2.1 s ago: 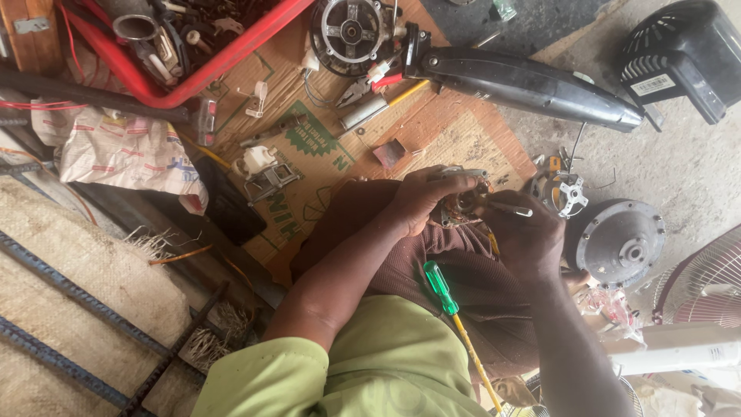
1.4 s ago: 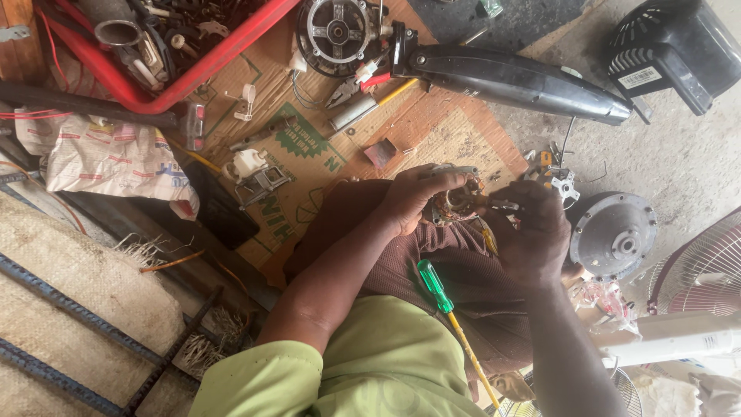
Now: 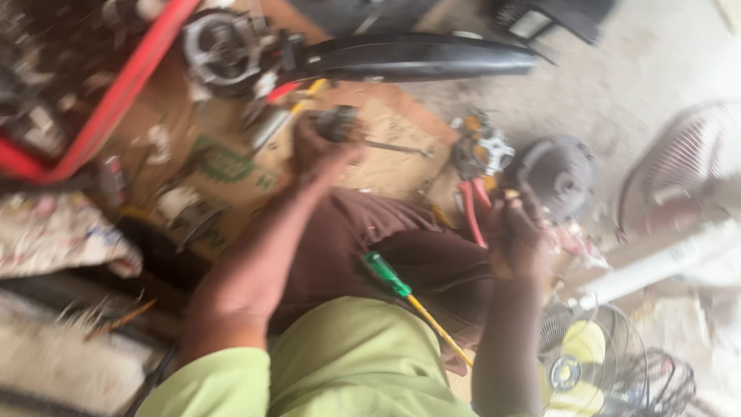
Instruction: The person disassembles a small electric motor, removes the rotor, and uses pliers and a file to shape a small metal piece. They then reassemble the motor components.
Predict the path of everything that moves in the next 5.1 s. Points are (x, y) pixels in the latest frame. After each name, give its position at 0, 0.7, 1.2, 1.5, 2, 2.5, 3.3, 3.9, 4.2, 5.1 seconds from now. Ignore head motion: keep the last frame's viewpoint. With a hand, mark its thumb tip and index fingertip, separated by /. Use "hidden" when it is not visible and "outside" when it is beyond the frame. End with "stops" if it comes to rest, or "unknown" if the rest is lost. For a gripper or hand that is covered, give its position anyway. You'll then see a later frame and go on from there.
small electric motor with shaft: (338, 125) (309, 109) (323, 106) stops
small brass bushing: hidden (573, 209) (475, 224) (431, 210) (353, 185) (350, 166) (365, 156) (379, 166) hidden hidden
red-handled pliers: (472, 197) (472, 197) (472, 197) (472, 197) (462, 188) (478, 187) (406, 215) (399, 218) (399, 216) (371, 198)
left hand: (364, 148)/(333, 114) (345, 106)/(259, 78) (358, 128)/(287, 79) (415, 217)/(418, 203) (352, 190)/(350, 175) (347, 175)/(342, 162) (360, 170)/(354, 154) (375, 176)/(373, 161) (376, 172)/(377, 156) (404, 257)/(387, 223)
right hand: (513, 192)/(521, 169) (563, 222)/(562, 207) (485, 230)/(486, 222) (432, 217)/(428, 211) (463, 213)/(472, 205) (481, 220)/(477, 226) (398, 273)/(395, 267) (389, 280)/(388, 271) (389, 290)/(387, 275) (357, 279)/(370, 220)

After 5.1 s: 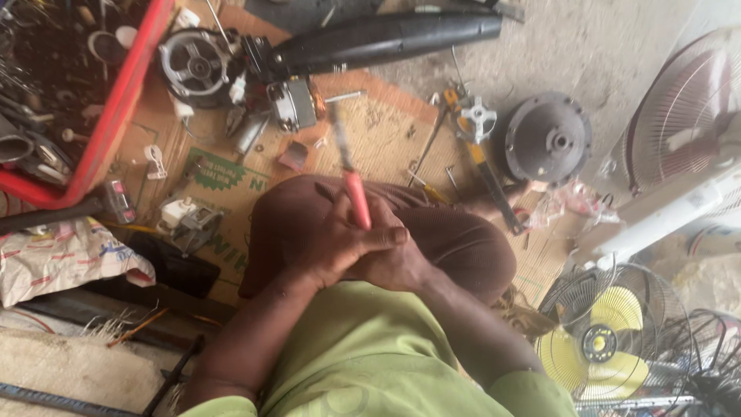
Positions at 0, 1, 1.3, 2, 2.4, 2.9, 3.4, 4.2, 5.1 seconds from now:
small brass bushing: hidden hidden hidden hidden hidden hidden hidden (400, 122) (398, 168)
red-handled pliers: (352, 180) (329, 172) (332, 161) (368, 177) (363, 174) (360, 173) (364, 169) (371, 177) (362, 207)
yellow and black hacksaw blade: (480, 161) (478, 156) (489, 161) (444, 179) (398, 154) (380, 194) (383, 158) (393, 129) (393, 147)
left hand: (391, 232)/(376, 204) (362, 236)/(351, 213) (364, 226)/(348, 216) (388, 233)/(372, 212) (389, 217)/(376, 196) (370, 187)/(387, 203) (394, 221)/(386, 202) (308, 245)/(383, 231) (346, 240)/(334, 185)
right hand: (350, 260)/(356, 201) (471, 171)/(488, 161) (498, 180)/(500, 174) (459, 234)/(459, 194) (398, 200)/(399, 156) (358, 202)/(371, 163) (384, 196)/(385, 155) (423, 175)/(385, 143) (388, 207)/(374, 194)

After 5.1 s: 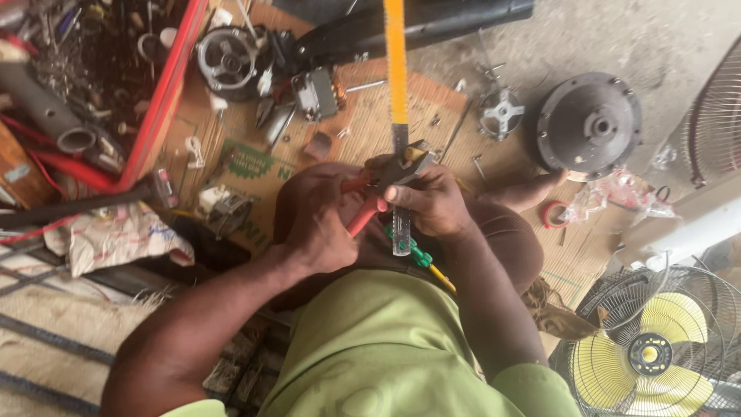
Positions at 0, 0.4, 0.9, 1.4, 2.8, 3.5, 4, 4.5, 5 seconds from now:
small brass bushing: (413, 154) (343, 196) (328, 202) (329, 197) stops
red-handled pliers: (376, 193) (310, 223) (296, 232) (303, 230) stops
yellow and black hacksaw blade: (399, 130) (478, 154) (407, 186) (357, 205) (351, 213) stops
left hand: (363, 227)/(350, 171) (278, 258)/(264, 214) (271, 278)/(249, 232) (287, 279)/(265, 240) stops
right hand: (400, 193)/(387, 180) (468, 205)/(488, 138) (420, 198)/(416, 153) (355, 209)/(353, 176) (343, 208)/(338, 179) (342, 206)/(340, 174) (345, 207)/(342, 175) (341, 203)/(341, 177) (345, 209)/(340, 178)

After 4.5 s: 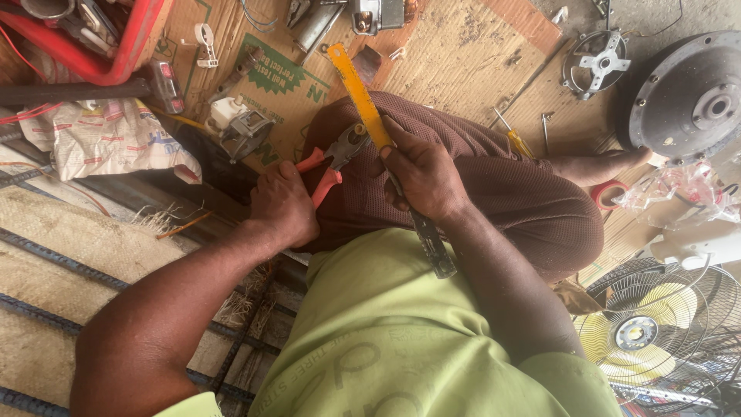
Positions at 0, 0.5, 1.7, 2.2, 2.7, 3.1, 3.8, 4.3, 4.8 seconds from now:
yellow and black hacksaw blade: (389, 158) (390, 161) (404, 181) (393, 168) (408, 189) (405, 176) (403, 168) (399, 167) (396, 147)
left hand: (311, 216)/(287, 167) (310, 220)/(288, 168) (322, 209)/(293, 170) (315, 214)/(290, 171) (319, 224)/(293, 179) (330, 206)/(298, 171) (350, 183)/(321, 174) (340, 195)/(303, 174) (343, 203)/(302, 175)
right hand: (385, 151)/(385, 116) (387, 158)/(385, 117) (393, 161)/(384, 120) (388, 160)/(380, 121) (395, 168)/(387, 129) (399, 172)/(388, 133) (403, 177)/(394, 136) (393, 158)/(381, 115) (398, 160)/(392, 130)

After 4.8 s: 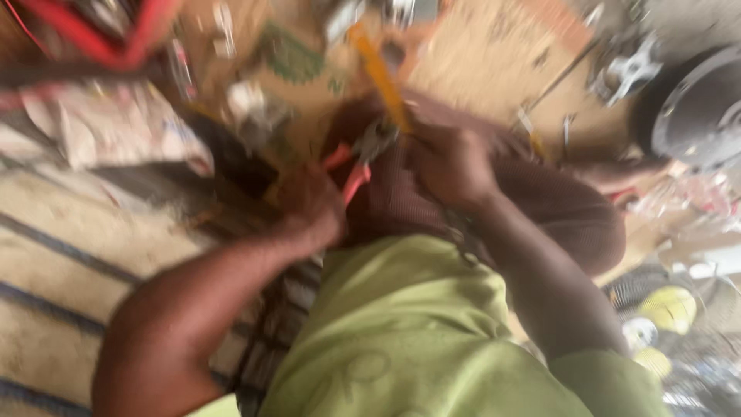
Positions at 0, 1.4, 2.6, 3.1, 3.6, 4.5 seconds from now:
small brass bushing: hidden hidden (373, 104) (380, 115) (366, 126) (368, 136)
red-handled pliers: (353, 162) (345, 169) (349, 150) (353, 157) (339, 164) (338, 168)
yellow and black hacksaw blade: (417, 145) (407, 166) (387, 162) (441, 172) (443, 166) (422, 177)
left hand: (356, 199)/(316, 169) (354, 167)/(319, 153) (361, 178)/(319, 156) (340, 211)/(316, 165) (323, 207)/(320, 154) (317, 209)/(315, 157)
right hand: (419, 159)/(413, 128) (384, 154)/(377, 105) (375, 168)/(360, 152) (432, 169)/(432, 131) (452, 160)/(439, 141) (430, 185)/(427, 143)

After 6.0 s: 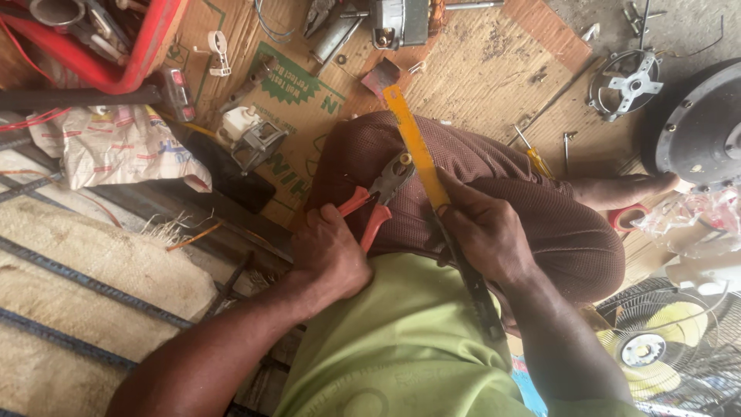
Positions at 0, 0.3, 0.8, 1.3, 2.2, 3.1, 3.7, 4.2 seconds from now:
small electric motor with shaft: (405, 20) (405, 20) (405, 20) (405, 20) (405, 20) outside (494, 75) (532, 53)
small brass bushing: (405, 159) (408, 158) (413, 155) (415, 147) (414, 155) (398, 159) (383, 142) (379, 126)
red-handled pliers: (374, 202) (377, 200) (381, 198) (384, 194) (381, 196) (367, 197) (358, 182) (353, 170)
yellow and black hacksaw blade: (442, 210) (434, 199) (423, 182) (431, 199) (457, 206) (527, 116) stops
left hand: (353, 252)/(328, 219) (358, 248)/(333, 215) (373, 232)/(337, 212) (384, 262)/(341, 222) (362, 246)/(339, 212) (351, 242)/(330, 210) (347, 239)/(318, 199) (346, 226)/(310, 186)
right hand: (442, 208)/(440, 165) (439, 198)/(441, 161) (430, 178)/(432, 142) (428, 188)/(430, 138) (433, 194)/(449, 191) (366, 16)/outside (535, 96)/(529, 14) (552, 126)/(572, 26)

